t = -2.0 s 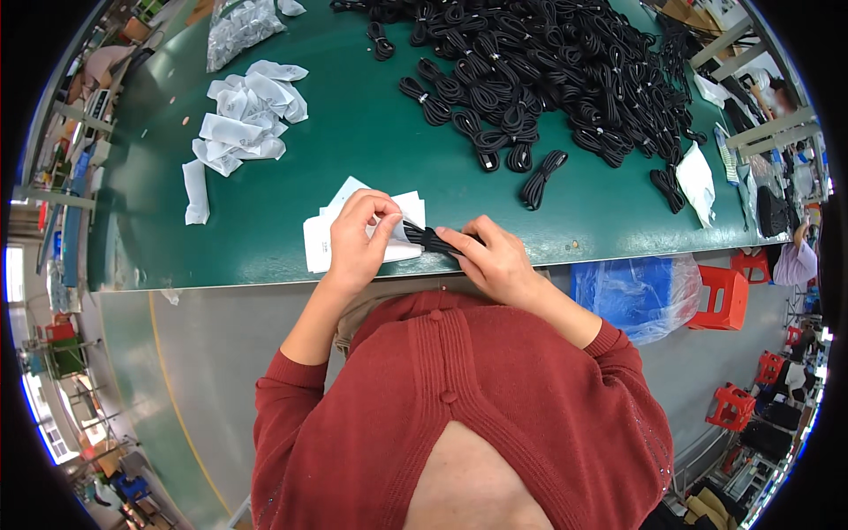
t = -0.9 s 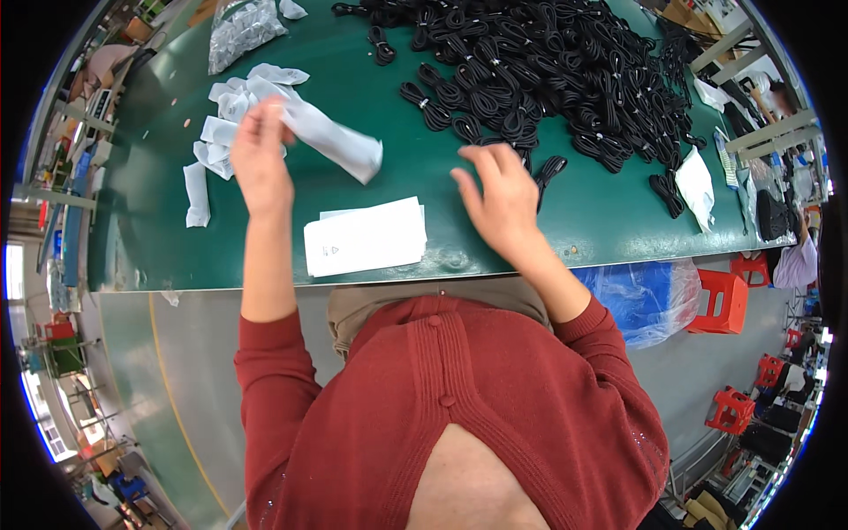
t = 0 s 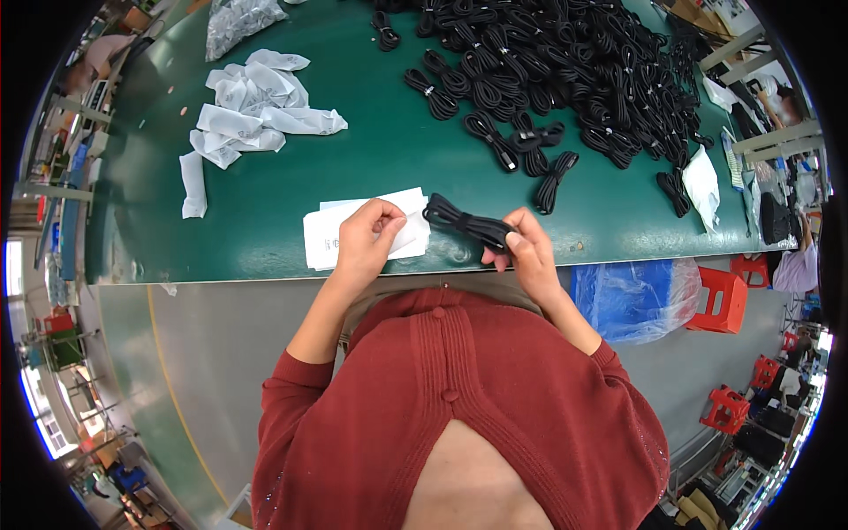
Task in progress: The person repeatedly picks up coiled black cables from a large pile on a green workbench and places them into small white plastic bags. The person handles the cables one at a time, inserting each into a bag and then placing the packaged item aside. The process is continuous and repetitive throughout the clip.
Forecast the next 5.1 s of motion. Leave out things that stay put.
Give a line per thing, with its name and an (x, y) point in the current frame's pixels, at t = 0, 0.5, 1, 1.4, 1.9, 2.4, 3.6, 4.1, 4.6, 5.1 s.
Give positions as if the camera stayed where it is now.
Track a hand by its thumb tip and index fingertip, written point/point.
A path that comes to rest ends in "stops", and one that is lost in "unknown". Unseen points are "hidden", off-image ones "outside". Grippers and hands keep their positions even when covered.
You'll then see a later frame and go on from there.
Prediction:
coiled black cable: (470, 224) (454, 238) (411, 187) hidden hidden hidden hidden hidden hidden hidden
white plastic bag: (364, 231) (368, 238) (402, 185) (297, 111) (290, 109) stops
coiled black cable: (492, 140) (492, 140) (492, 140) (493, 138) (481, 146) (446, 224) (494, 197) (470, 202) (438, 230) (442, 245)
left hand: (400, 220)/(397, 219) (414, 235)/(411, 231) (382, 169)/(381, 168) (291, 112)/(283, 99) (415, 237)/(411, 225) (402, 222)/(398, 219) (394, 228)/(390, 225) (391, 221)/(386, 220) (393, 222)/(390, 220) (412, 233)/(407, 230)
right hand: (508, 232)/(502, 234) (488, 228)/(479, 234) (453, 218)/(445, 190) (498, 171)/(501, 140) (487, 168)/(482, 132) (469, 237)/(444, 210) (492, 213)/(504, 188) (474, 219)/(480, 190) (447, 241)/(444, 215) (438, 222)/(438, 223)

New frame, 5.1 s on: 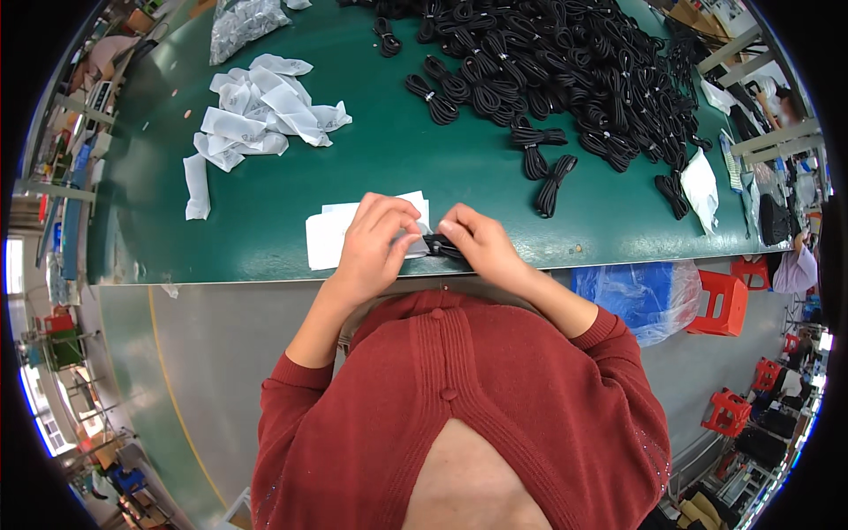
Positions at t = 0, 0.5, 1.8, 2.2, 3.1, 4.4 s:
coiled black cable: (441, 245) (404, 191) hidden hidden hidden hidden
white plastic bag: (367, 238) (398, 198) (299, 141) (299, 141) (299, 141) hidden
coiled black cable: (533, 158) (533, 158) (453, 247) (441, 239) hidden hidden
white plastic bag: hidden (378, 239) (368, 239) (373, 244) (322, 133) (322, 133)
coiled black cable: (538, 136) (538, 136) (538, 136) (538, 136) (464, 208) hidden
white plastic bag: hidden hidden hidden hidden (366, 236) (328, 172)
left hand: (412, 235)/(408, 232) (370, 168)/(378, 167) (409, 235)/(407, 232) (410, 228)/(405, 224) (408, 231)/(402, 226) (283, 135)/(291, 122)
right hand: (438, 224)/(439, 226) (424, 230)/(428, 200) (469, 241)/(468, 240) (443, 246)/(440, 221) (469, 217)/(468, 206) (509, 173)/(534, 148)

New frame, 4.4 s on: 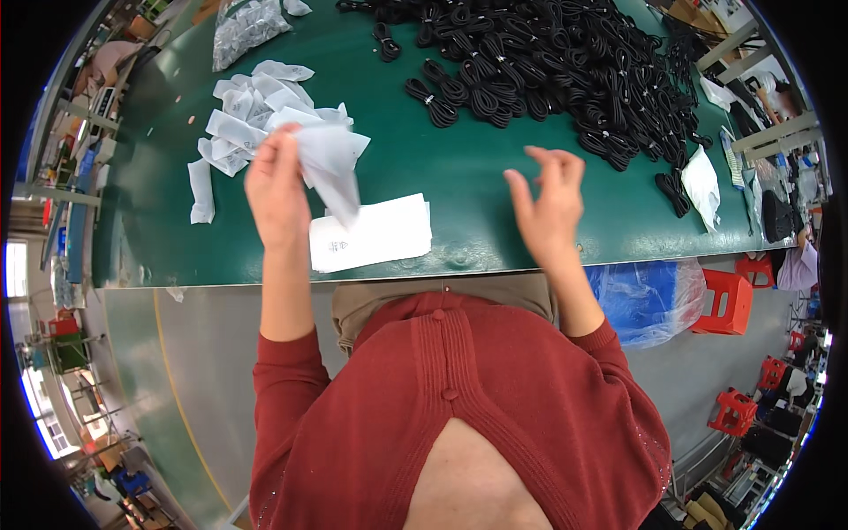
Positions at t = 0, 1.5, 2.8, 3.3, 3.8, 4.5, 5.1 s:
white plastic bag: (331, 175) (290, 168) stops
coiled black cable: hidden (458, 224) (415, 202) hidden hidden hidden hidden
white plastic bag: (371, 235) (370, 236) (396, 227) (329, 108) (355, 93) stops
coiled black cable: (431, 101) (431, 101) (431, 101) (435, 97) (445, 171) (451, 236) hidden
white plastic bag: hidden hidden hidden (379, 229) (370, 237) (372, 240) (316, 136)
left hand: (287, 139)/(295, 126) (405, 231)/(400, 229) (394, 198)/(390, 198) (372, 187)/(372, 177) (408, 230)/(405, 225) (412, 232)/(410, 228) (276, 128)/(270, 112)
right hand: (510, 174)/(533, 149) (461, 234)/(459, 222) (424, 221)/(427, 196) (437, 126)/(449, 108) (468, 179)/(475, 173) (457, 238)/(457, 223) (475, 112)/(491, 95)

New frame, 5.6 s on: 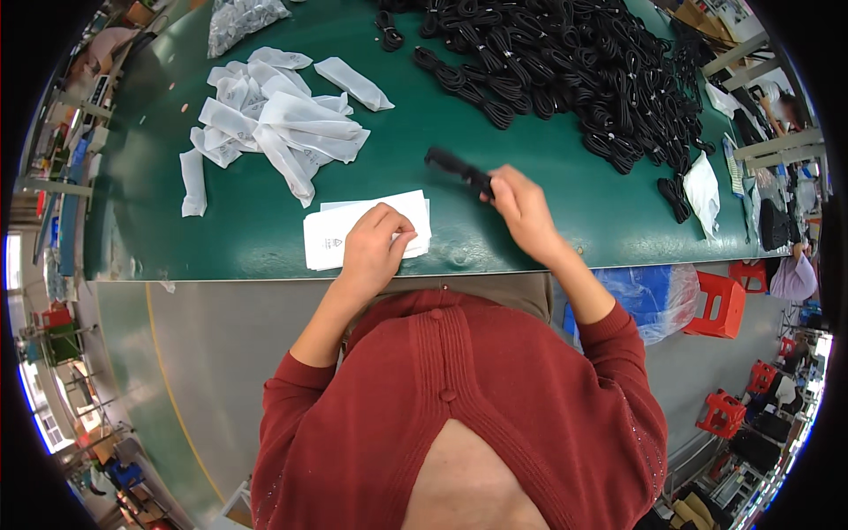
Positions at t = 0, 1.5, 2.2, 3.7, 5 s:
coiled black cable: (461, 172) (446, 238) hidden hidden hidden
white plastic bag: (366, 232) (367, 237) (282, 107) hidden hidden
coiled black cable: (488, 105) (488, 105) (490, 101) (444, 224) hidden
white plastic bag: hidden hidden (368, 229) (357, 201) hidden
left hand: (410, 233)/(404, 227) (409, 233)/(407, 230) (237, 90)/(250, 82) (406, 218)/(402, 215) (410, 181)/(403, 178)
right hand: (492, 182)/(485, 184) (457, 235)/(446, 228) (488, 121)/(501, 107) (445, 234)/(443, 211) (511, 184)/(518, 167)

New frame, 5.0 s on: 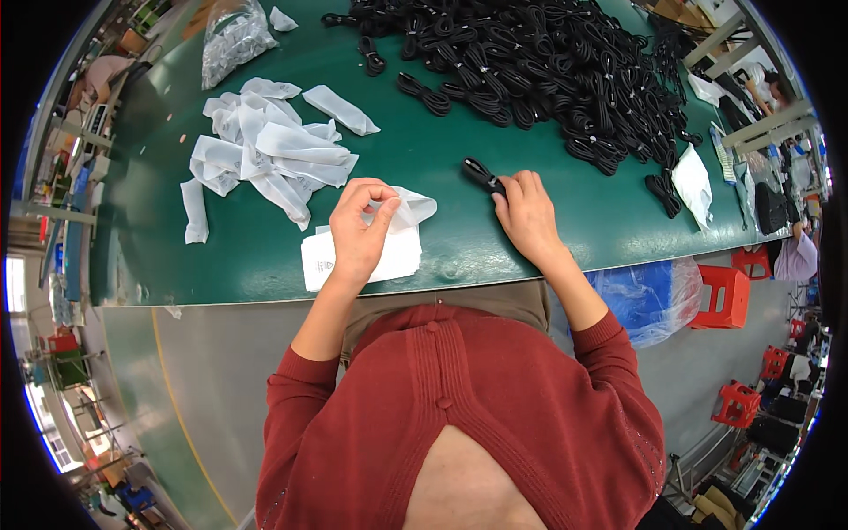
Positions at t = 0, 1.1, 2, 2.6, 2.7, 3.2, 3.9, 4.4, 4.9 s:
coiled black cable: (486, 179) (451, 208) hidden hidden hidden hidden hidden hidden hidden
white plastic bag: (398, 208) (381, 175) hidden hidden hidden hidden hidden hidden hidden
coiled black cable: hidden hidden (456, 201) (444, 259) (439, 260) hidden hidden hidden hidden
white plastic bag: hidden (358, 255) (360, 255) (360, 258) (361, 258) (323, 170) (315, 166) stops
coiled black cable: (423, 93) (423, 93) (423, 93) (423, 93) (423, 93) (423, 93) (430, 179) (423, 258) (422, 244)
left hand: (398, 202)/(392, 200) (423, 200)/(418, 195) (403, 255)/(400, 249) (402, 256)/(399, 253) (404, 257)/(402, 254) (281, 146)/(284, 136) (398, 259)/(393, 254) (394, 250)/(391, 248) (403, 241)/(398, 238)
right hand: (498, 197)/(503, 180) (445, 226)/(442, 196) (468, 213)/(469, 194) (455, 255)/(445, 253) (452, 254)/(443, 248) (421, 132)/(414, 107) (449, 198)/(450, 167) (439, 253)/(438, 259) (429, 250)/(427, 230)

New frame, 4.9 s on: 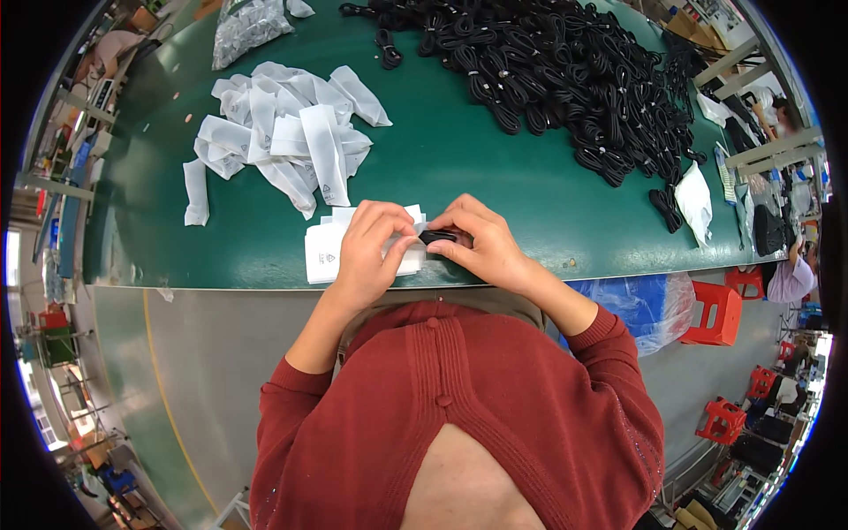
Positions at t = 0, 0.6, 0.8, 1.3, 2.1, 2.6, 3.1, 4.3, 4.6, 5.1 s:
white plastic bag: (364, 249) (372, 121) (379, 128) stops
coiled black cable: (497, 106) (496, 116) (478, 152) (449, 246) (416, 227) hidden hidden hidden hidden hidden
white plastic bag: hidden (371, 242) (364, 246) (365, 248) (387, 230) (277, 143) (277, 143) (277, 143) hidden hidden
coiled black cable: hidden hidden (484, 115) (484, 115) (484, 115) (479, 133) (447, 243) (423, 217) hidden hidden
white plastic bag: hidden hidden hidden hidden (370, 250) (370, 250) (365, 247) (392, 227) (308, 139) (315, 158)
coiled black cable: hidden hidden hidden hidden hidden hidden hidden (530, 111) (533, 112) (534, 146)
left hand: (409, 236)/(405, 232) (386, 228)/(383, 213) (407, 257)/(405, 247) (395, 243)/(392, 240) (388, 218)/(385, 216) (385, 229)/(383, 214) (398, 245)/(396, 242) (398, 209)/(395, 205) (261, 112)/(258, 100) (412, 253)/(409, 247)
right hand: (435, 246)/(434, 227) (490, 139)/(497, 121) (487, 160)/(492, 152) (472, 249)/(467, 239) (423, 244)/(420, 213) (483, 147)/(489, 126) (469, 256)/(464, 242) (420, 236)/(426, 201) (513, 120)/(527, 106) (527, 156)/(546, 144)

